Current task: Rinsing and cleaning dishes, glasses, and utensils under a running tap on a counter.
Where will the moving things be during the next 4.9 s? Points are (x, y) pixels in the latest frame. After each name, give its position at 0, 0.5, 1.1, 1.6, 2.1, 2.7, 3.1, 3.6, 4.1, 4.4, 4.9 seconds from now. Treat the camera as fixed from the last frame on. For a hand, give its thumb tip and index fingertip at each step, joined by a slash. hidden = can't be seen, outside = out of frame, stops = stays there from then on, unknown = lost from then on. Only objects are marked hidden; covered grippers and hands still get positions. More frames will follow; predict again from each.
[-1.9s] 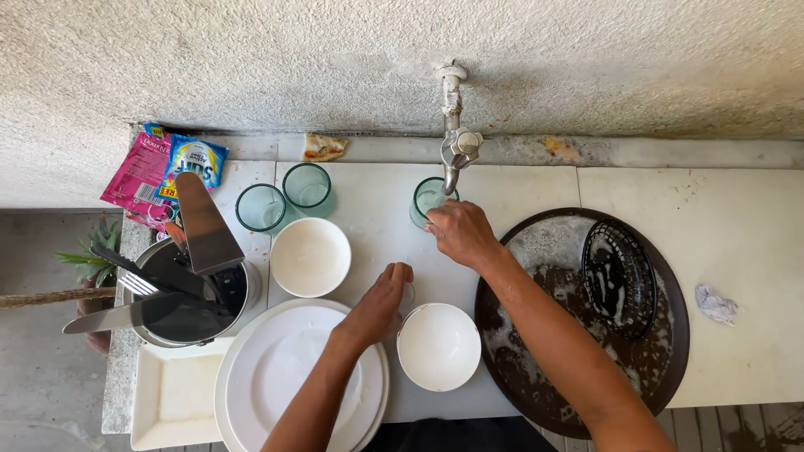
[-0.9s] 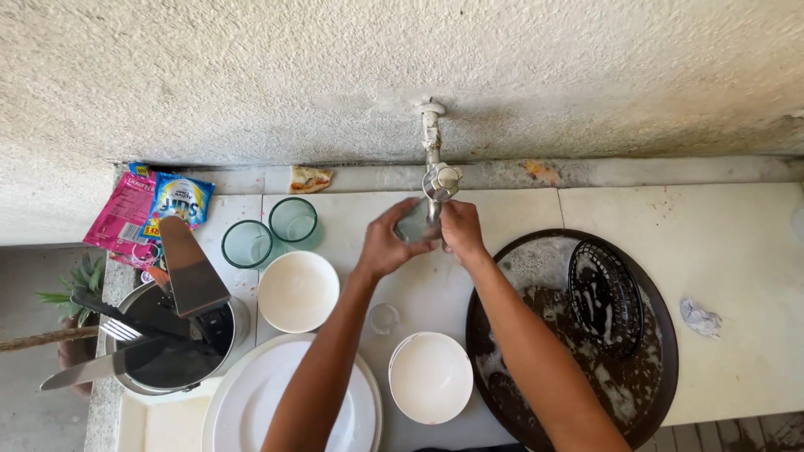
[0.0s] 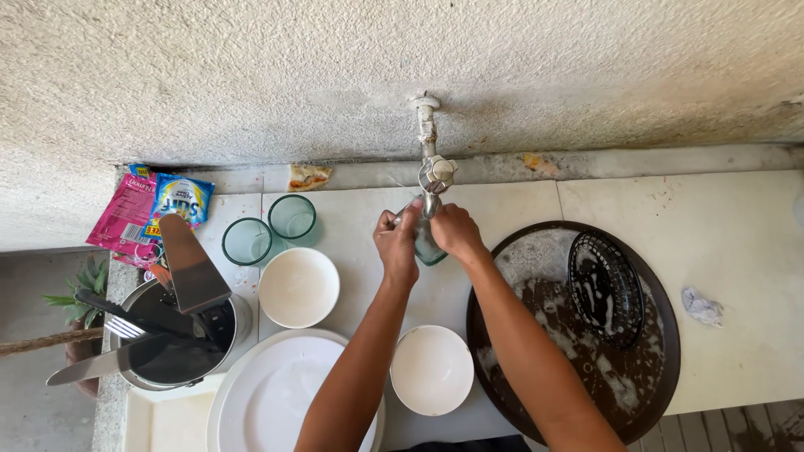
green drinking glass: (426, 239) (419, 235) (410, 230) (420, 233) (404, 228) (409, 233) (415, 246) (430, 232) (432, 243) (431, 246) (432, 240)
left hand: (412, 206)/(400, 225) (381, 206)/(400, 202) (394, 203)/(413, 221) (396, 201)/(411, 211) (383, 199)/(389, 206) (387, 200)/(396, 205) (401, 212)/(412, 229) (387, 191)/(410, 216) (424, 198)/(418, 223) (411, 194)/(409, 229) (416, 197)/(418, 222)
right hand: (425, 209)/(432, 224) (373, 228)/(383, 200) (421, 226)/(426, 221) (426, 276)/(411, 233) (404, 276)/(388, 224) (421, 267)/(416, 246) (426, 204)/(432, 228) (449, 205)/(427, 220) (417, 268)/(432, 220) (425, 265)/(421, 238) (414, 260)/(437, 230)

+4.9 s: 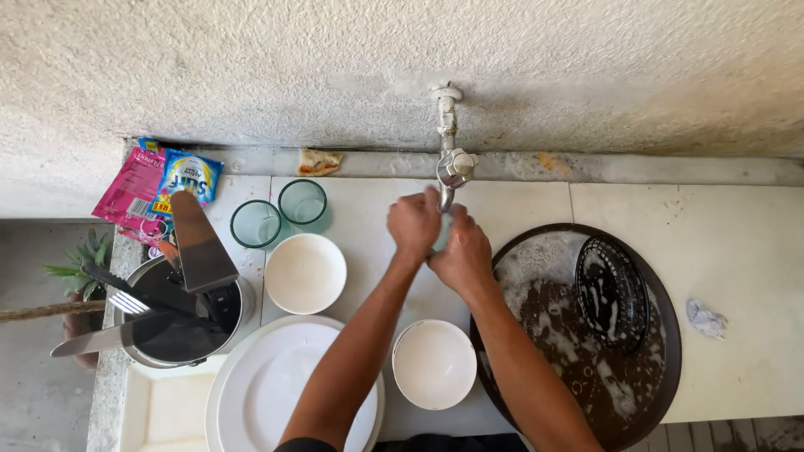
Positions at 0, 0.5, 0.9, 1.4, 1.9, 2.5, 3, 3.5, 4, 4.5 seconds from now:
green drinking glass: (441, 231) (446, 227) (436, 213) (434, 219) (433, 243) (408, 232) (369, 254) (407, 285) (394, 299) (397, 301)
small clear shot glass: (392, 307) (392, 307) (392, 307) (392, 307) (392, 307) (392, 307) (403, 295) (405, 286) hidden hidden
left hand: (427, 187)/(427, 212) (421, 191)/(442, 205) (449, 242)/(429, 196) (426, 240)/(427, 194) (421, 215)/(430, 224) (401, 215)/(414, 221) (393, 286)/(359, 223) (421, 318)/(407, 260) (397, 329)/(397, 272) (329, 232)/(318, 206)
right hand: (422, 250)/(447, 222) (472, 208)/(451, 214) (472, 232)/(473, 211) (432, 247)/(417, 222) (455, 195)/(445, 220) (453, 203)/(440, 217) (417, 285)/(421, 292) (417, 267)/(422, 262) (400, 292)/(400, 290) (403, 296)/(400, 296)

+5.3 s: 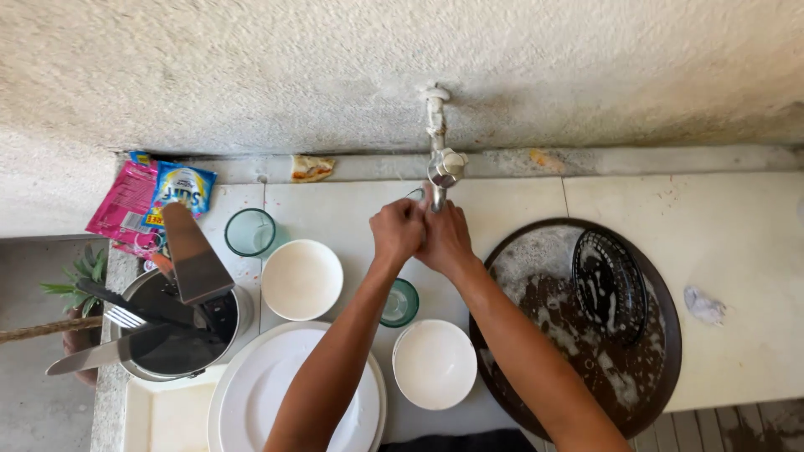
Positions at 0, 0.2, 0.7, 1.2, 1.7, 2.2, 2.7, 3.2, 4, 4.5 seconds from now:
green drinking glass: (417, 201) (422, 237) (424, 219) (429, 222) (422, 221) (419, 224) (421, 220) (431, 221) stops
left hand: (422, 203)/(418, 211) (423, 191)/(422, 190) (444, 236)/(427, 208) (425, 240)/(430, 194) (420, 248)/(420, 198) (421, 252)/(422, 200) (421, 246)/(419, 197) (438, 220)/(438, 200) (409, 177)/(421, 204) (413, 182)/(416, 189)
right hand: (407, 236)/(422, 186) (408, 223)/(421, 187) (454, 189)/(448, 200) (447, 255)/(422, 230) (421, 258)/(412, 245) (439, 255)/(425, 246) (411, 252)/(399, 233) (461, 201)/(446, 213) (447, 205)/(426, 211) (468, 183)/(444, 186)

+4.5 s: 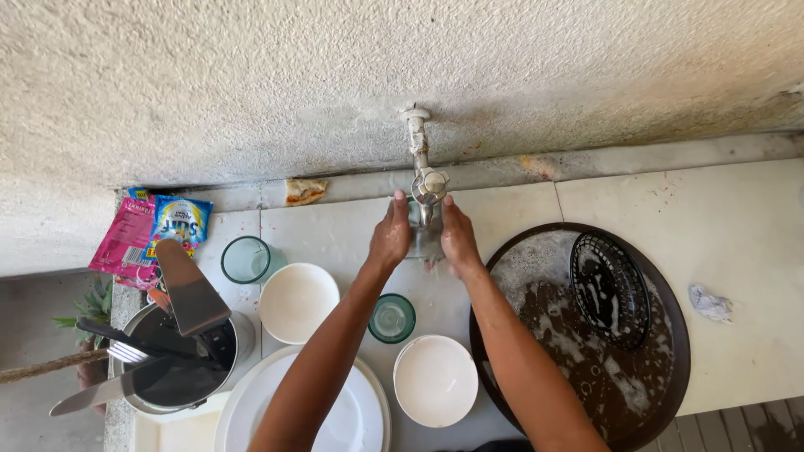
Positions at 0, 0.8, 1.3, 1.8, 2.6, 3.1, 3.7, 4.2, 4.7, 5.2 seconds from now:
green drinking glass: (425, 232) (428, 224) (411, 230) (420, 236) (422, 234) (425, 237) (423, 232) (435, 273) (431, 305) (437, 305)
left hand: (397, 194)/(403, 200) (406, 199)/(417, 199) (412, 253)/(410, 205) (414, 260)/(419, 214) (413, 258)/(417, 211) (418, 216)/(424, 214) (407, 203)/(424, 234) (392, 243)/(396, 239) (414, 291)/(421, 282) (253, 306)/(244, 294)
right hand: (450, 192)/(429, 195) (447, 225)/(439, 221) (452, 243)/(433, 212) (430, 270)/(413, 251) (428, 263)/(417, 252) (446, 205)/(433, 227) (444, 209)/(443, 221) (430, 298)/(434, 291) (431, 335)/(424, 320) (257, 295)/(232, 282)

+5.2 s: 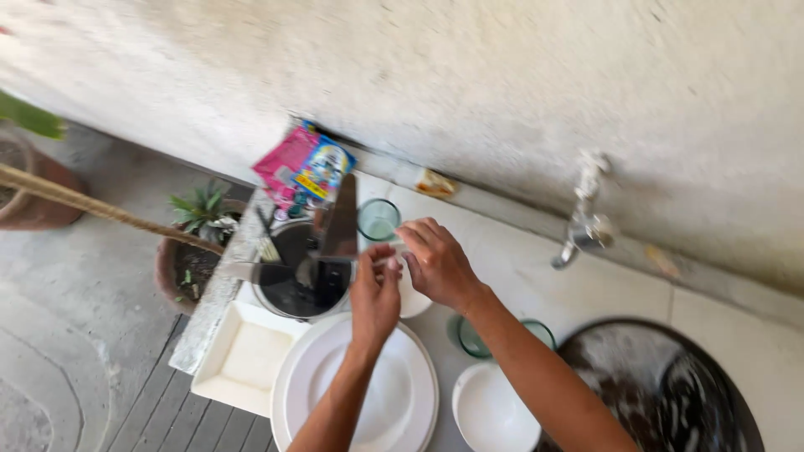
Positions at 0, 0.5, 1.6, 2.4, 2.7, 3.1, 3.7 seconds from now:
green drinking glass: (378, 221) (408, 217) (517, 282) (507, 247) (519, 274) (523, 273) (538, 272)
left hand: (393, 262)/(387, 248) (402, 270)/(385, 245) (547, 252)/(550, 275) (506, 216)/(511, 248) (548, 234)/(529, 254) (546, 247)/(544, 260) (548, 310)/(564, 253)
right hand: (408, 255)/(400, 234) (408, 239)/(406, 239) (575, 252)/(558, 275) (545, 239)/(548, 245) (548, 256)/(540, 268) (567, 261)/(550, 274) (563, 302)/(564, 291)

